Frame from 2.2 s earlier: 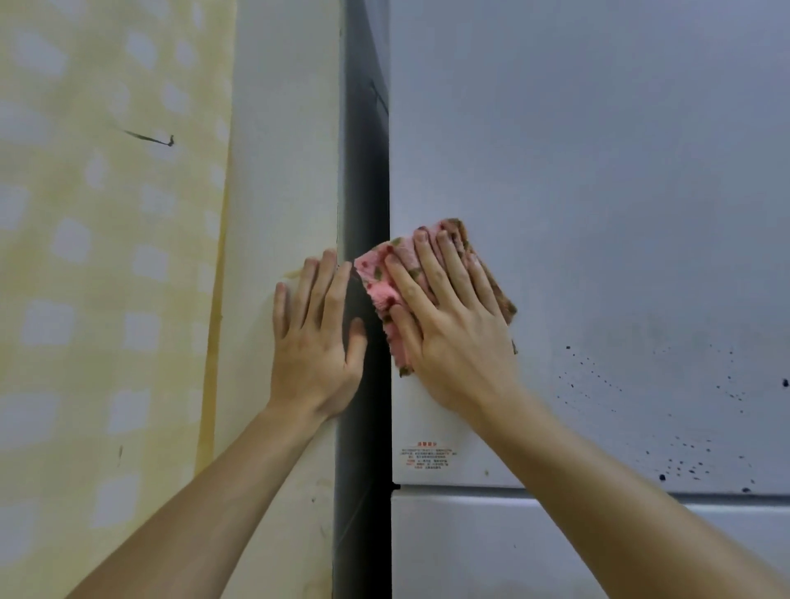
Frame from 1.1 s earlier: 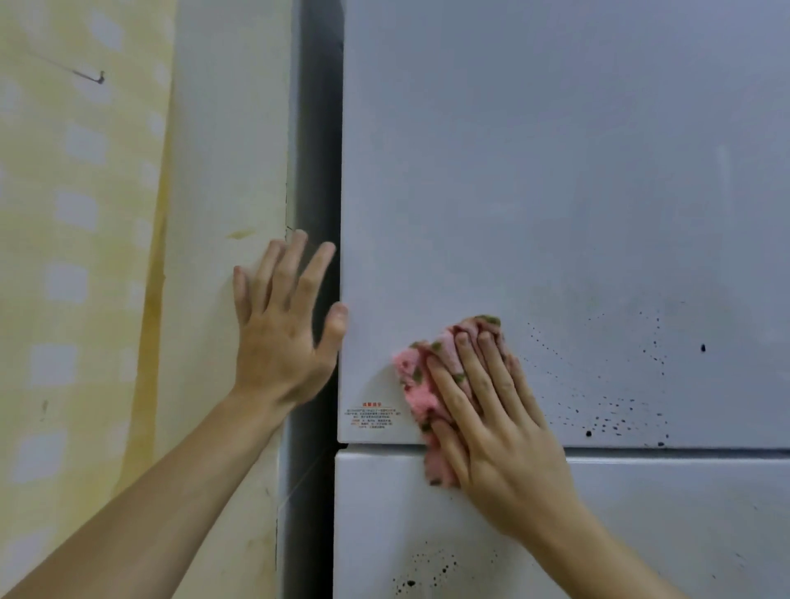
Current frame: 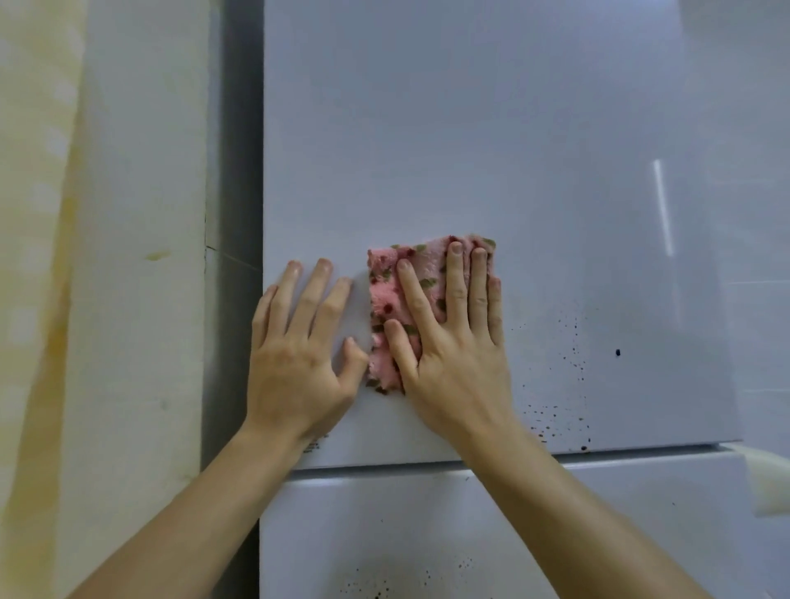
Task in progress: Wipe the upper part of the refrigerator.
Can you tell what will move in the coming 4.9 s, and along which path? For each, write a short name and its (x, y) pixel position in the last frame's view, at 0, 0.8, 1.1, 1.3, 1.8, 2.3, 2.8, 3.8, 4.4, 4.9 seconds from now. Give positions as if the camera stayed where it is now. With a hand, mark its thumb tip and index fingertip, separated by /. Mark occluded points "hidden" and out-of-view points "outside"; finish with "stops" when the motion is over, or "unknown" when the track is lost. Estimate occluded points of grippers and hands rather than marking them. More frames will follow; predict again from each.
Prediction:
pink floral cloth: (430, 311) (485, 326) (519, 387) (518, 305) (548, 382) (581, 349) (616, 281) (698, 370) (666, 197) (620, 406)
left hand: (350, 333)/(340, 275) (402, 312)/(388, 267) (401, 311)/(386, 267) (403, 311)/(387, 267) (450, 314)/(438, 265) (474, 318)/(454, 263) (473, 319)/(456, 267) (518, 323)/(500, 286) (517, 324)/(498, 288) (501, 328)/(498, 291)
right hand: (396, 319)/(414, 260) (468, 336)/(491, 278) (493, 390)/(517, 328) (478, 311)/(507, 249) (535, 389)/(547, 327) (557, 359)/(580, 302) (574, 287)/(609, 227) (688, 372)/(721, 322) (657, 195)/(684, 152) (582, 413)/(608, 356)

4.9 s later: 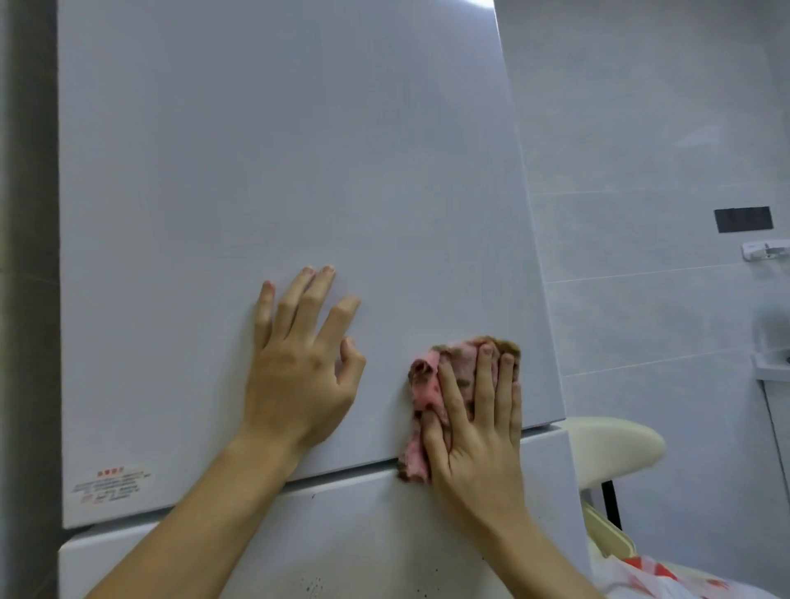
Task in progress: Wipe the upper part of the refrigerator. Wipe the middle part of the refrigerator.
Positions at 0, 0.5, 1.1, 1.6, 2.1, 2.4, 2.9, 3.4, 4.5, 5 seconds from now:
pink floral cloth: (463, 401) (375, 389) (397, 355) (322, 369) (123, 431) (232, 343) (96, 418) (116, 324) outside (32, 503)
left hand: (344, 337)/(346, 299) (266, 344)/(261, 285) (169, 371)/(173, 314) (134, 393)/(142, 331) (46, 427)/(53, 349) outside outside outside outside (43, 406)/(55, 409)
right hand: (432, 412)/(451, 355) (345, 392)/(371, 340) (367, 355)/(403, 308) (301, 378)/(315, 321) (72, 468)/(96, 392) (214, 346)/(231, 289) (92, 436)/(56, 366) (68, 347)/(87, 275) outside/(102, 415) (133, 409)/(172, 429)

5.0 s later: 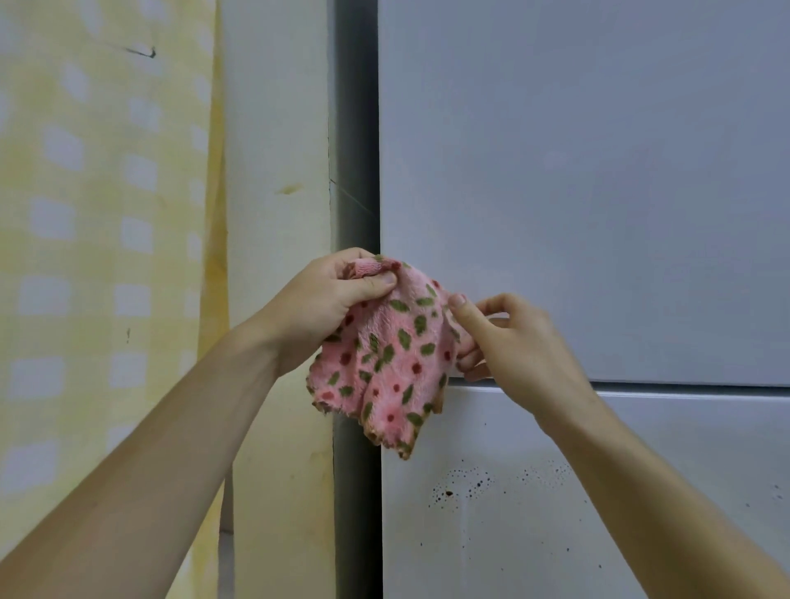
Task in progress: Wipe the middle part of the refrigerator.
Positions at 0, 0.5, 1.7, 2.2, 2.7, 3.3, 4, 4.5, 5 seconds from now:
pink floral cloth: (386, 347) (426, 358) (428, 311) (436, 234) (458, 331) (515, 329) (564, 333) (617, 284) (720, 217)
left hand: (392, 281)/(394, 285) (401, 307)/(418, 286) (318, 245)/(316, 231) (323, 251)/(314, 230) (338, 250)/(322, 204) (353, 259)/(323, 209) (439, 266)/(425, 212) (478, 264)/(470, 210) (553, 266)/(542, 212)
right hand: (450, 292)/(464, 315) (462, 311)/(463, 270) (408, 296)/(415, 256) (371, 235)/(384, 174) (405, 342)/(409, 284) (462, 328)/(469, 274) (506, 331)/(513, 277) (560, 277)/(577, 222) (661, 207)/(683, 149)

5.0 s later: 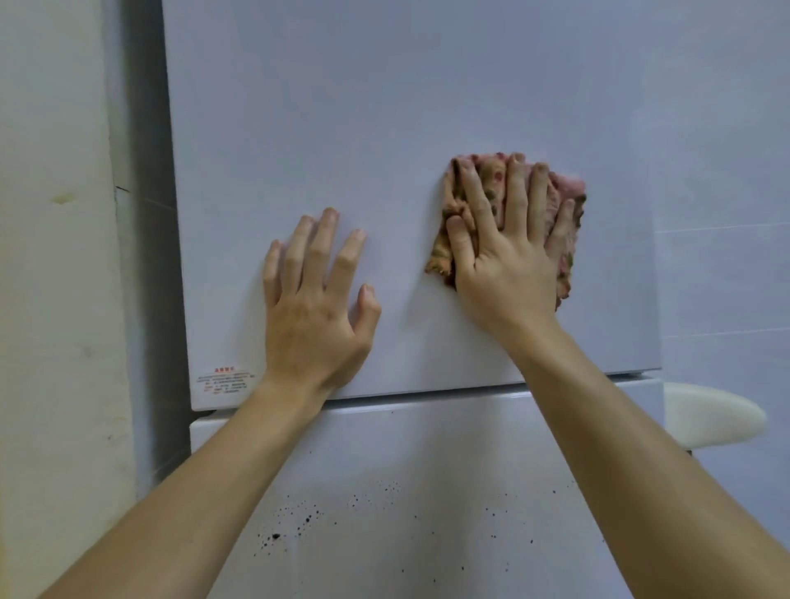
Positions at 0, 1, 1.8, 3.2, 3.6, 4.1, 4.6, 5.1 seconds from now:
pink floral cloth: (507, 228) (606, 331) (619, 320) (428, 187) (523, 158) (314, 180) (360, 134) (290, 201)
left hand: (363, 280)/(350, 225) (391, 275)/(375, 225) (363, 241)/(347, 200) (319, 203)/(312, 161) (297, 199)/(288, 158) (223, 218)/(211, 170) (187, 212)/(185, 172) (144, 223)/(147, 180)
right hand: (460, 219)/(473, 164) (559, 321)/(579, 266) (609, 313)/(650, 266) (384, 183)/(400, 126) (481, 121)/(520, 75) (267, 181)/(266, 129) (305, 104)/(330, 41) (239, 197)/(238, 145)

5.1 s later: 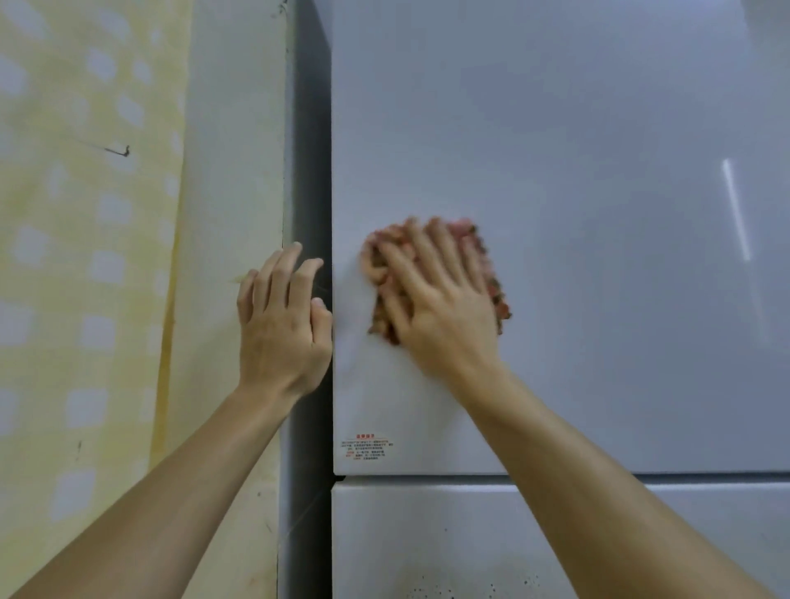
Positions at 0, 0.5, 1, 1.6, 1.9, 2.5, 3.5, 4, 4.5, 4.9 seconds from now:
pink floral cloth: (433, 282) (378, 296) (614, 258) (488, 332) (577, 332) (693, 360) (578, 420) (784, 435) (471, 442) (432, 463)
left hand: (313, 301)/(313, 263) (287, 311)/(279, 264) (384, 298)/(371, 253) (383, 314)/(371, 278) (430, 317)/(414, 275) (426, 328)/(415, 282) (419, 399)/(406, 345) (411, 399)/(402, 349) (333, 429)/(328, 373) (297, 442)/(277, 386)
right hand: (392, 278)/(392, 235) (329, 304)/(327, 260) (579, 249)/(590, 204) (447, 337)/(447, 288) (531, 327)/(530, 284) (650, 335)/(694, 294) (540, 415)/(542, 367) (752, 405)/outside (423, 438)/(445, 385) (406, 466)/(394, 414)

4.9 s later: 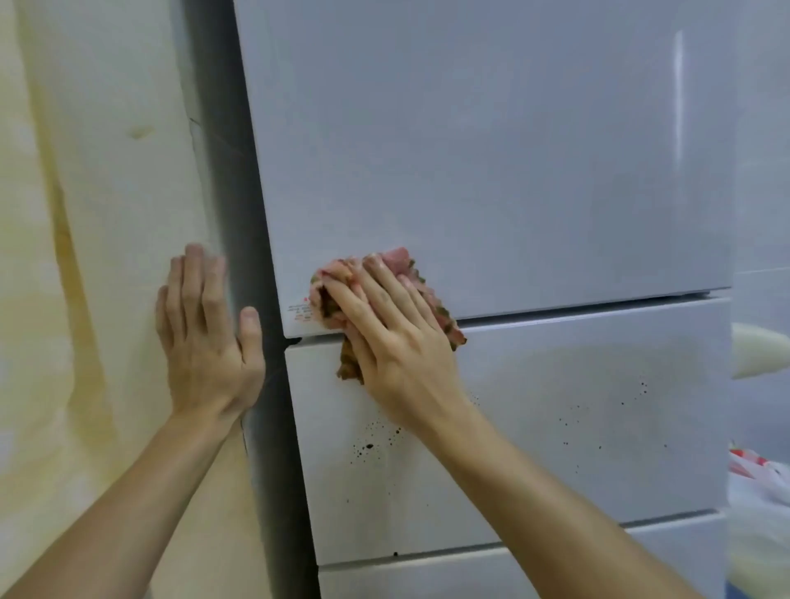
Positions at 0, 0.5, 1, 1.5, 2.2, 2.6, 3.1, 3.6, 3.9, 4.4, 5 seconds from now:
pink floral cloth: (383, 312) (329, 424) (326, 387) (349, 468) (347, 508) (334, 426) (341, 456) (363, 509) (370, 409) (392, 481) (405, 494)
left hand: (243, 309)/(210, 253) (227, 321)/(198, 265) (228, 327)/(200, 277) (240, 388)/(209, 337) (241, 398)/(212, 349) (246, 397)/(215, 350) (242, 399)/(212, 354) (241, 397)/(210, 351) (245, 400)/(215, 352) (247, 404)/(218, 356) (253, 401)/(221, 354)
right hand: (358, 318)/(341, 269) (287, 437)/(285, 385) (290, 393)/(292, 343) (315, 474)/(311, 426) (318, 520)/(309, 470) (308, 428)/(307, 381) (309, 455)/(311, 409) (332, 512)/(325, 469) (346, 406)/(364, 356) (377, 480)/(367, 431) (380, 491)/(376, 449)

